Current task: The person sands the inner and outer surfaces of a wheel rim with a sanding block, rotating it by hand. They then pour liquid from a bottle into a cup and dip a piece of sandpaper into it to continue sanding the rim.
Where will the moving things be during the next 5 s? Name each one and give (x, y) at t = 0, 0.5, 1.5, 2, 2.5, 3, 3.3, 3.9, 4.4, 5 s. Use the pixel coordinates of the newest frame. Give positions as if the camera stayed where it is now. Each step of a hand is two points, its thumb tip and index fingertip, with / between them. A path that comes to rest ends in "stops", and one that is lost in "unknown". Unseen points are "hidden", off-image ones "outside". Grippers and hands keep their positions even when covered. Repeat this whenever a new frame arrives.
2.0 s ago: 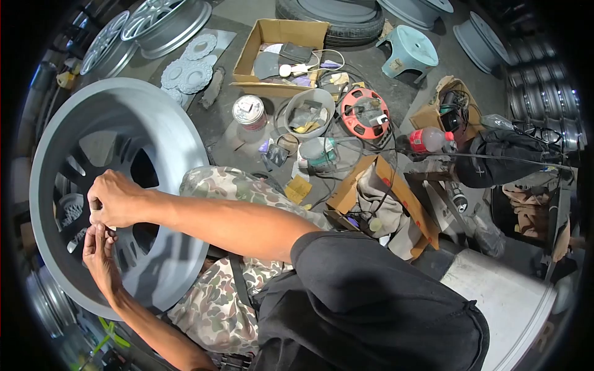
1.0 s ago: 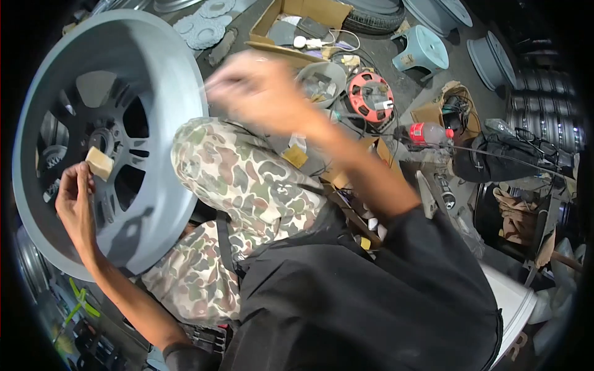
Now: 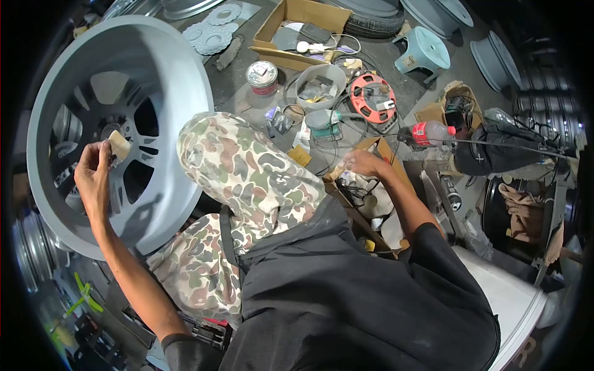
beige rag: (351, 167) (370, 164) stops
right hand: (345, 168)/(343, 165) (346, 181)/(350, 178) (347, 189)/(340, 181) (350, 186)/(348, 184) (344, 180)/(348, 180) (343, 170)/(340, 169) (356, 179)/(356, 178) (347, 178)/(352, 173) (339, 173)/(340, 166) (338, 171)/(341, 166)

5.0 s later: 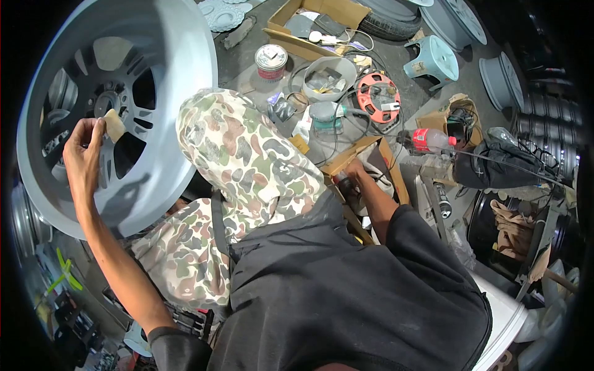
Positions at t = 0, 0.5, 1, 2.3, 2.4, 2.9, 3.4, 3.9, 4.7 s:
grey primed wheel rim: (115, 109) (115, 109) (115, 109) (101, 125) (101, 127) (101, 120) (101, 119) (102, 121) (112, 126)
small yellow sanding block: (114, 125) (114, 123) (115, 114) (160, 150) (166, 125) (147, 152) (146, 154) (135, 163) (88, 192)
left hand: (100, 120)/(99, 129) (101, 117)/(100, 127) (94, 115)/(101, 117) (46, 192)/(36, 186) (46, 192)/(36, 185) (49, 193)/(39, 188) (48, 192)/(39, 187) (43, 195)/(39, 186) (41, 196)/(39, 189)
right hand: (334, 165)/(337, 160) (351, 166)/(358, 164) (248, 74)/(251, 65) (165, 152)/(158, 156) (170, 127)/(166, 131) (147, 159)/(147, 158) (148, 159)/(150, 158) (137, 169)/(138, 169) (93, 192)/(96, 190)

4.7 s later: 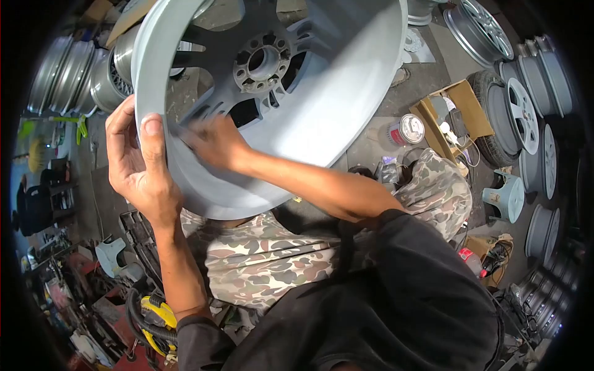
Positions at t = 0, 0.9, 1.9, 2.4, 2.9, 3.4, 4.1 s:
grey primed wheel rim: (269, 93) (259, 89) (246, 88) (242, 85) (235, 88) (232, 95) (273, 81)
small yellow sanding block: (188, 134) (183, 136) (216, 142) (206, 140) (207, 143) (240, 148) (254, 156)
left hand: (144, 116)/(139, 97) (156, 117)/(142, 100) (160, 119)/(143, 97) (167, 116)/(146, 99) (167, 118)/(147, 101) (124, 117)/(124, 97) (134, 93)/(141, 97)
right hand: (196, 138)/(199, 139) (182, 139)/(181, 132) (219, 145)/(215, 142) (212, 144)/(211, 143) (195, 144)/(191, 140) (240, 148)/(236, 143) (257, 156)/(250, 153)

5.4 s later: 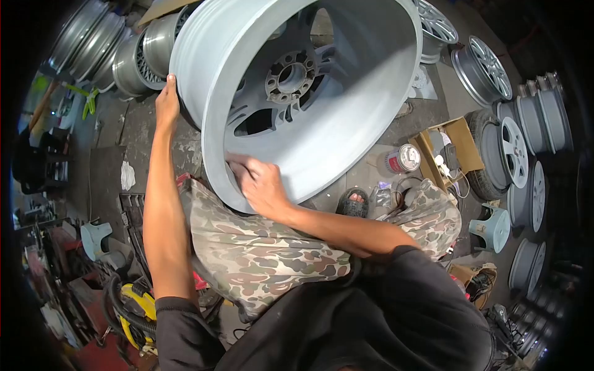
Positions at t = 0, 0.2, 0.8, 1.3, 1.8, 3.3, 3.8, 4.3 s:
grey primed wheel rim: (295, 96) (296, 95) (298, 86) (297, 82) (289, 85) (303, 83) (296, 84) (283, 89)
small yellow sanding block: (234, 163) (323, 147) (380, 109) hidden hidden hidden hidden (300, 137)
left hand: (171, 76)/(177, 84) (172, 75)/(176, 84) (168, 79)/(174, 85) (181, 29)/(183, 52) (167, 46)/(180, 61) (173, 34)/(190, 49) (172, 54)/(180, 66) (247, 79)/(231, 26)
right hand: (242, 175)/(230, 165) (326, 152)/(318, 144) (384, 107)/(379, 102) (385, 114)/(395, 126) (386, 99)/(390, 107) (418, 68)/(425, 66) (421, 62)/(431, 62) (299, 141)/(295, 134)

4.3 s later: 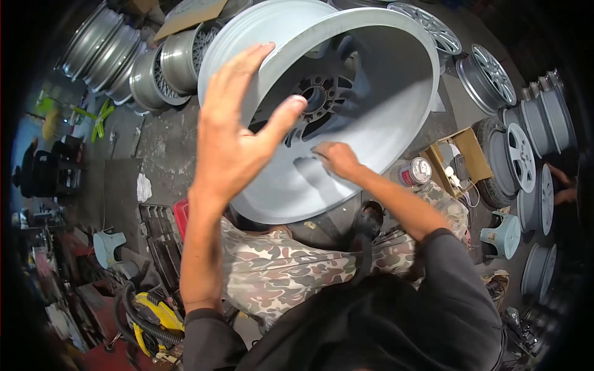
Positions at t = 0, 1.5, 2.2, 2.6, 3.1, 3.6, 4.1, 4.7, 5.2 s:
grey primed wheel rim: (320, 109) (326, 103) (326, 109) (324, 108) (323, 116) (317, 123) (315, 125) (315, 124) (313, 117)
small yellow sanding block: (319, 153) hidden hidden (301, 161) (291, 135) (273, 88) (297, 190) (321, 172) (274, 171)
left hand: (288, 99)/(275, 51) (256, 107)/(258, 64) (252, 101)/(251, 63) (260, 106)/(259, 66) (258, 103)/(255, 67) (255, 99)/(250, 67) (273, 92)/(250, 67) stops
right hand: (319, 157)/(314, 150) (241, 128)/(238, 121) (235, 130)/(234, 123) (296, 166)/(293, 164) (254, 132)/(251, 132) (262, 88)/(255, 89) (299, 191)/(294, 188) (320, 175)/(316, 173) (279, 170)/(272, 166)

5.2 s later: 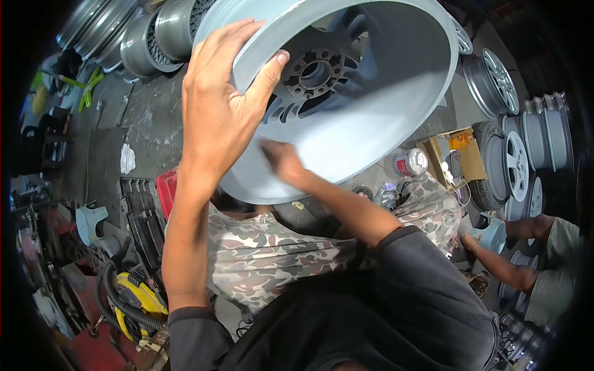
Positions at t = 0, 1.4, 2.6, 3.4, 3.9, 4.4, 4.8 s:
grey primed wheel rim: (325, 91) (331, 80) (320, 83) (322, 69) (327, 77) (334, 81) (336, 86)
small yellow sanding block: (265, 147) (319, 129) (302, 173) (418, 127) hidden hidden hidden
left hand: (279, 58)/(260, 25) (249, 71)/(262, 21) (183, 41)/(184, 41) outside/(213, 16) outside outside/(228, 11) (208, 12)/(217, 29)
right hand: (271, 146)/(264, 141) (318, 137)/(316, 136) (309, 174)/(300, 172) (416, 121)/(423, 131) (412, 114)/(417, 113) (430, 92)/(439, 98) (444, 77)/(457, 81)

